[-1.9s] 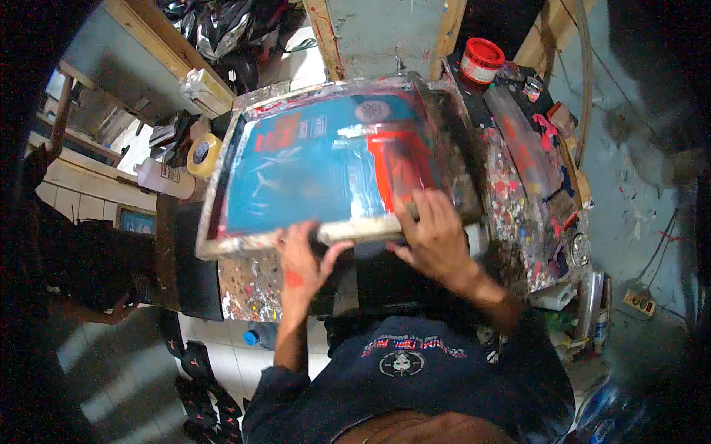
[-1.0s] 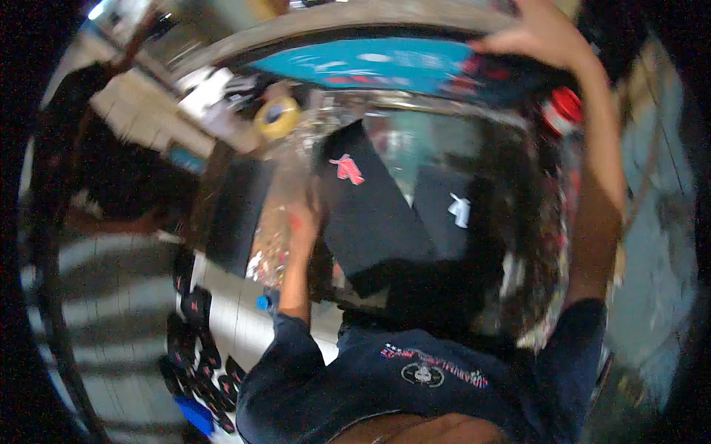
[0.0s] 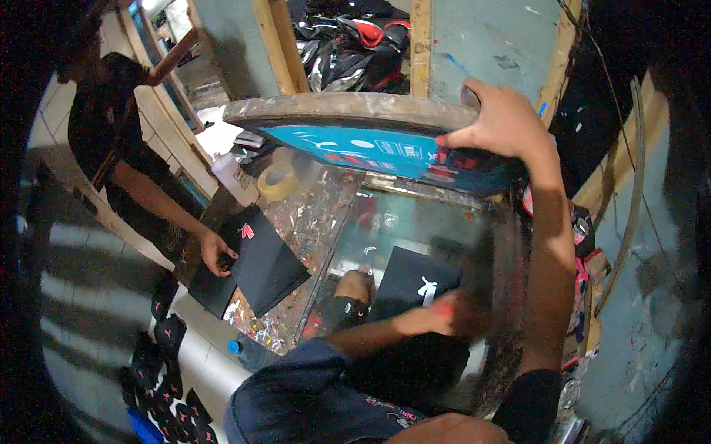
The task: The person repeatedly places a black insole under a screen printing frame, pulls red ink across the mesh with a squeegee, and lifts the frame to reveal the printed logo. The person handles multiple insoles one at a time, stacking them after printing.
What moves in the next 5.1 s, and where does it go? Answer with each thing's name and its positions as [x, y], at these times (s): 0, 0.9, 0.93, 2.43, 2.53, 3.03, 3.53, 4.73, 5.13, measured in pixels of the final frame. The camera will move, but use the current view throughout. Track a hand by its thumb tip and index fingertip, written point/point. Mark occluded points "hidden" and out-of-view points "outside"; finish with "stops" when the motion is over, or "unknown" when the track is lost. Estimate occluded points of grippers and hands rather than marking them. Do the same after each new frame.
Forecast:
wooden screen printing frame with blue mesh: [372, 142] [387, 157] [389, 157] [375, 161] [360, 209] [376, 254] [376, 256] [369, 159] [367, 152]
clear plastic alignment film with red logo: [472, 311] [438, 269] [439, 269] [471, 267] [480, 269] [527, 279] stops
black insole sheet with logo: [409, 305] [408, 319] [408, 320] [401, 318] [401, 318] [401, 318] [401, 318] [399, 320] [244, 264]
left hand: [472, 325]/[477, 312] [380, 325]/[399, 279] [380, 325]/[400, 279] [450, 322]/[456, 283] [421, 308]/[412, 259] [370, 334]/[359, 301] [366, 335]/[354, 305] [399, 274]/[401, 264] [233, 236]/[207, 225]
right hand: [448, 142]/[473, 96] [445, 120]/[473, 79] [446, 120]/[473, 80] [443, 163]/[468, 117] [430, 231]/[458, 185] [416, 307]/[421, 291] [418, 318]/[418, 303] [441, 153]/[469, 98] [455, 139]/[472, 94]

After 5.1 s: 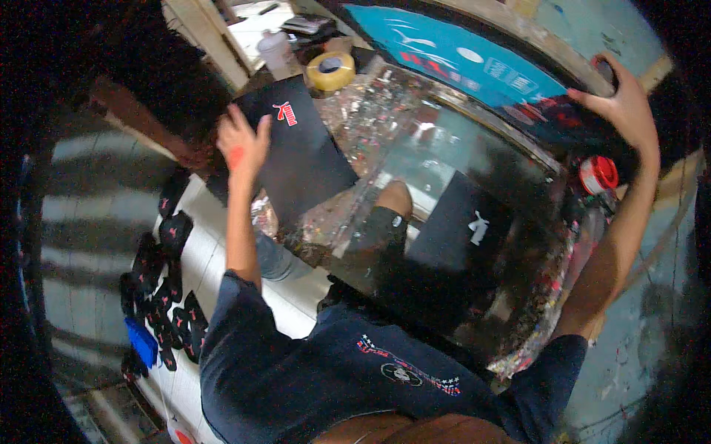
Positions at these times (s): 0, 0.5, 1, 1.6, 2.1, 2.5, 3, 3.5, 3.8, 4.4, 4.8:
wooden screen printing frame with blue mesh: [472, 61] [472, 60] [477, 44] [505, 70] [502, 69] [502, 69] [501, 68] [508, 73] [454, 159] [441, 169] [434, 169]
small squeegee: hidden hidden hidden hidden hidden hidden hidden hidden [492, 237] [495, 191] [465, 252]
clear plastic alignment film with red logo: [578, 244] [578, 244] [512, 200] [509, 205] [506, 205] [504, 204] [501, 205] [542, 217] [583, 257] stops
black insole sheet with logo: [455, 250] [455, 250] [460, 244] [455, 249] [458, 246] [455, 247] [455, 248] [446, 284] stops
left hand: [274, 120]/[244, 106] [553, 312]/[562, 307] [440, 252]/[459, 196] [421, 248]/[452, 204] [426, 244]/[455, 198] [422, 244]/[455, 199] [426, 243]/[455, 200] [515, 273]/[536, 241] [426, 238]/[438, 184] [405, 253]/[409, 219] [397, 253]/[397, 213]
right hand: [573, 90]/[594, 59] [565, 102]/[591, 71] [571, 81]/[595, 59] [574, 66]/[595, 48] [575, 61]/[596, 47] [574, 60]/[596, 46] [575, 62]/[591, 45] [579, 80]/[605, 53] [461, 254]/[500, 227] [484, 196]/[494, 183] [449, 262]/[459, 247]

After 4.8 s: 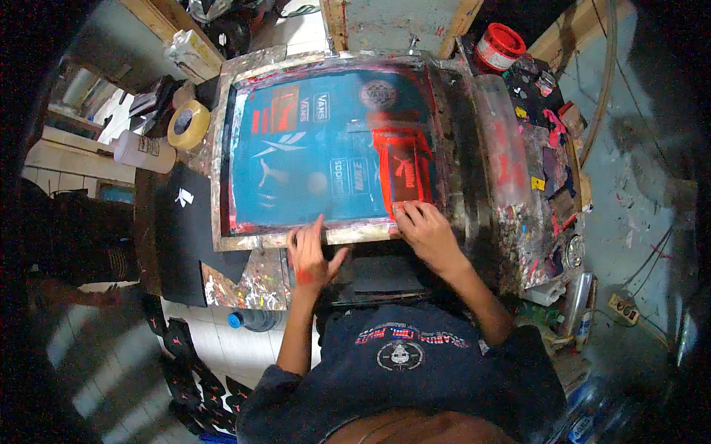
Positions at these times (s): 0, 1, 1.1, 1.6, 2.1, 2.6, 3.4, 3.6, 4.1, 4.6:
wooden screen printing frame with blue mesh: [329, 151] [282, 32] [288, 32] [294, 24] [295, 18] [286, 25] [332, 20] [331, 16] [334, 14] [316, 12]
clear plastic alignment film with red logo: [502, 144] [502, 144] [502, 144] [502, 144] [502, 144] [502, 144] [499, 142] [498, 142] [497, 141] [423, 139]
black insole sheet with logo: [389, 272] [393, 209] [390, 208] [176, 241] [153, 250] hidden hidden hidden hidden hidden
black insole sheet with logo: [198, 220] [198, 220] [198, 220] [198, 220] [203, 232] [265, 215] [400, 204] [401, 200] [401, 200] [391, 209]
left hand: [347, 248]/[320, 216] [372, 157]/[361, 138] [364, 163]/[361, 148] [139, 223]/[124, 230] [280, 206]/[249, 193] [336, 227]/[330, 202] [382, 219]/[374, 176] [495, 215]/[497, 175] [453, 192]/[452, 164] [361, 223]/[369, 164]
right hand: [398, 228]/[398, 208] outside outside outside outside outside outside outside outside outside

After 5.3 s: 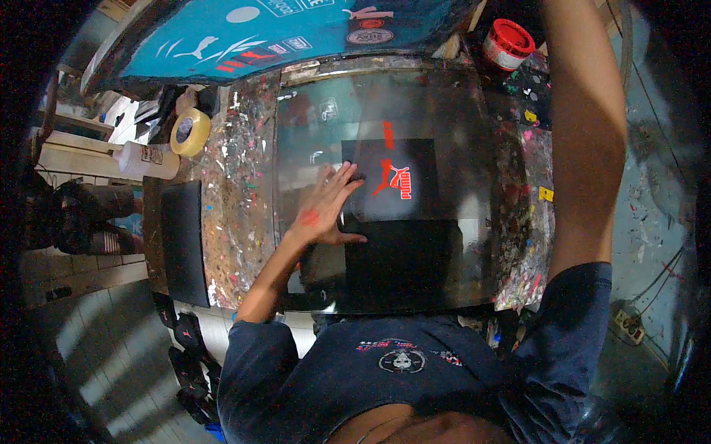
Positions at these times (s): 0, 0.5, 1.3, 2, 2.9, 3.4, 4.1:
wooden screen printing frame with blue mesh: [283, 29] [286, 27] [281, 22] [308, 159] [322, 157] [321, 159] [320, 163]
small squeegee: hidden hidden hidden [403, 215] [431, 144] [401, 141] [402, 227]
clear plastic alignment film with red logo: [408, 153] [409, 152] [409, 149] [532, 156] stops
black insole sheet with logo: [391, 222] [391, 221] [392, 223] [386, 283] stops
left hand: [363, 238]/[361, 181] [363, 238]/[361, 179] [366, 226]/[360, 174] [350, 255]/[325, 214] [355, 255]/[334, 225] [353, 259]/[324, 231] [344, 252]/[316, 222]
right hand: outside outside outside [384, 243]/[401, 212] [415, 129]/[441, 118] [395, 141]/[395, 122] [382, 260]/[392, 219]

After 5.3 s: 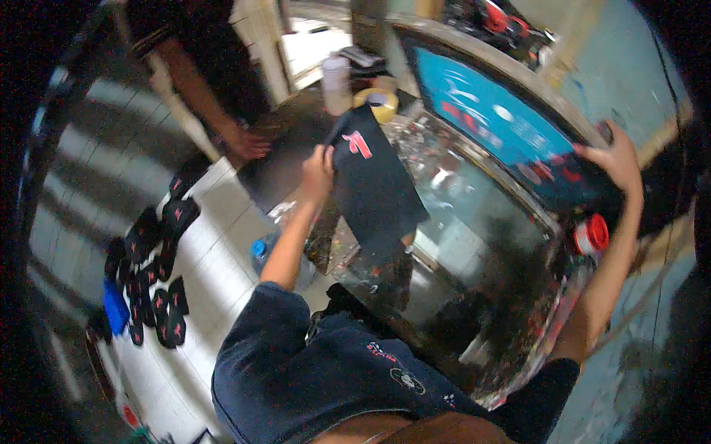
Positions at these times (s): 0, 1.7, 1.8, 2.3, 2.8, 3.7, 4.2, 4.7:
wooden screen printing frame with blue mesh: [500, 120] [505, 112] [505, 113] [504, 117] [518, 129] [521, 136] [524, 133] [520, 127]
clear plastic alignment film with red logo: [561, 311] [561, 311] [561, 311] hidden hidden hidden [515, 262] [490, 250]
black insole sheet with logo: [283, 172] [288, 151] [291, 148] [397, 180] [459, 275] [487, 268] [484, 267] [464, 272]
left hand: [332, 150]/[329, 151] [288, 159]/[283, 156] [285, 157]/[280, 154] [362, 167]/[358, 161] [425, 249]/[421, 236] [532, 352]/[547, 337] [469, 287]/[489, 246] [426, 275]/[458, 240]
right hand: [580, 148]/[603, 121] [583, 130]/[598, 109] [583, 130]/[597, 108] [578, 128]/[595, 106] [572, 126]/[592, 117] [570, 126]/[589, 115] [576, 127]/[593, 117] [575, 121]/[592, 111]

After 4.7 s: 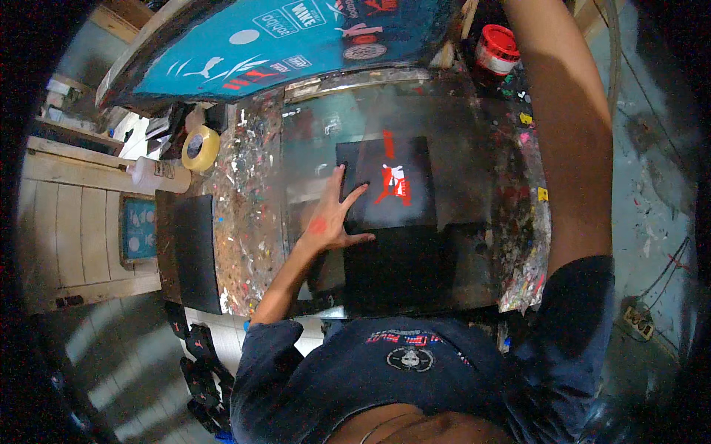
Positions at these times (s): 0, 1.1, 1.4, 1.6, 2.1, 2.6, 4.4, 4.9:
left hand: [371, 237]/[367, 182] [379, 182]/[359, 141] [385, 166]/[368, 159] [383, 158]/[366, 160] [380, 155]/[363, 162] [372, 194]/[368, 152] unknown

